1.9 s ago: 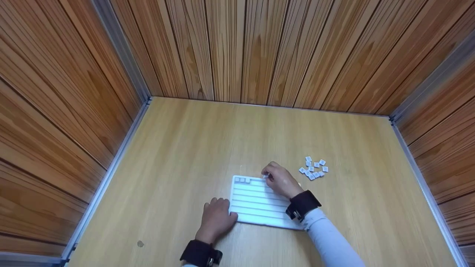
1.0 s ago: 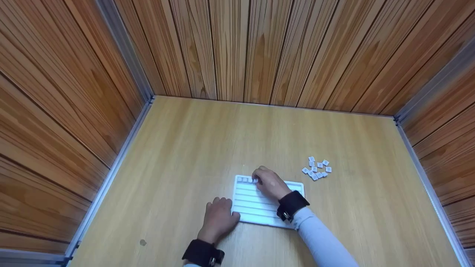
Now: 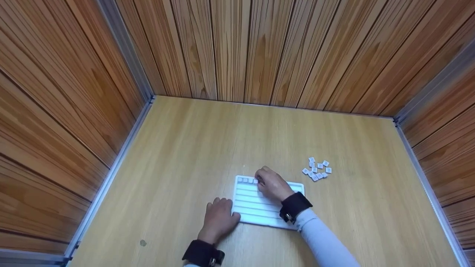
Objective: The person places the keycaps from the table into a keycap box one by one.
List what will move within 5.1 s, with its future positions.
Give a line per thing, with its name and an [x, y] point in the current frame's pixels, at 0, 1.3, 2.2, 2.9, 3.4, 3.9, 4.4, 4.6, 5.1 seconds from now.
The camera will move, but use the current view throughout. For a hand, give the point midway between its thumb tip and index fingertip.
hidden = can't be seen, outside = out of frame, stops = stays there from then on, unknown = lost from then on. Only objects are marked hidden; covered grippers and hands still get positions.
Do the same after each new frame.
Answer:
small white keycap: [324, 175] [324, 175] hidden [324, 173] [325, 174] [324, 173] [322, 172] [321, 171] [316, 171]
right hand: [261, 182] [298, 178] [318, 177] [326, 174] [327, 175] [326, 175] [324, 172] [322, 172] [317, 172]

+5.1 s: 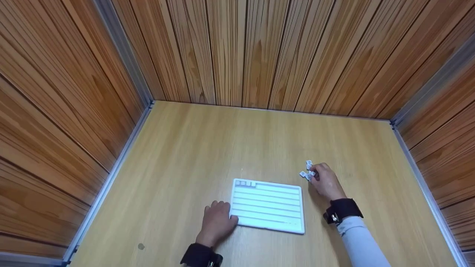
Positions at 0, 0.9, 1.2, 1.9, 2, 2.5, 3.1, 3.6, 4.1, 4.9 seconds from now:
small white keycap: [312, 174] [291, 176] [284, 176] [267, 181] [265, 182] [259, 185] stops
right hand: [314, 174] [291, 177] [283, 178] [270, 182] [269, 183] [262, 185] [262, 186] [262, 187] [272, 183] [293, 180]

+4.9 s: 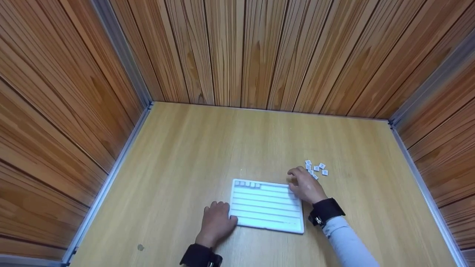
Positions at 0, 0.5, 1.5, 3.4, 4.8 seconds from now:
small white keycap: [325, 172] [325, 172] [325, 172] [317, 174] [291, 177]
right hand: [292, 180] [304, 179] [327, 175] [320, 175] [292, 179]

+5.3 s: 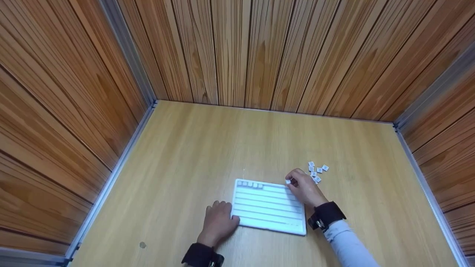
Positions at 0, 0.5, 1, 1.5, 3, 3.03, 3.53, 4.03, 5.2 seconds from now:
small white keycap: [288, 182] [276, 183] [269, 186] stops
right hand: [290, 183] [279, 185] [272, 187] [269, 188] [281, 182] [282, 182] [295, 181] [309, 180] [320, 181]

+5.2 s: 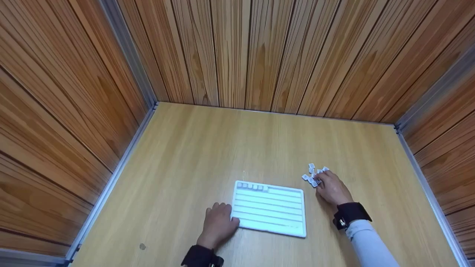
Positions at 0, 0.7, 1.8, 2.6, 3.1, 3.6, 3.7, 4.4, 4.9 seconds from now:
small white keycap: [318, 181] [318, 181] [311, 177] [299, 180] [292, 183] [286, 184] [284, 185] [274, 187] [271, 189]
right hand: [320, 183] [321, 182] [313, 178] [301, 181] [293, 185] [287, 185] [286, 186] [276, 189] [275, 190]

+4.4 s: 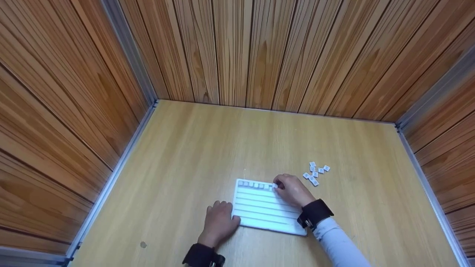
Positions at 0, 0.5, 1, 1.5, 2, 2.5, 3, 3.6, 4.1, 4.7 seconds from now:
right hand: [278, 187] [276, 189] [275, 189] [276, 189] [275, 189] [274, 189] [274, 189] [282, 188] [297, 185] [312, 182]

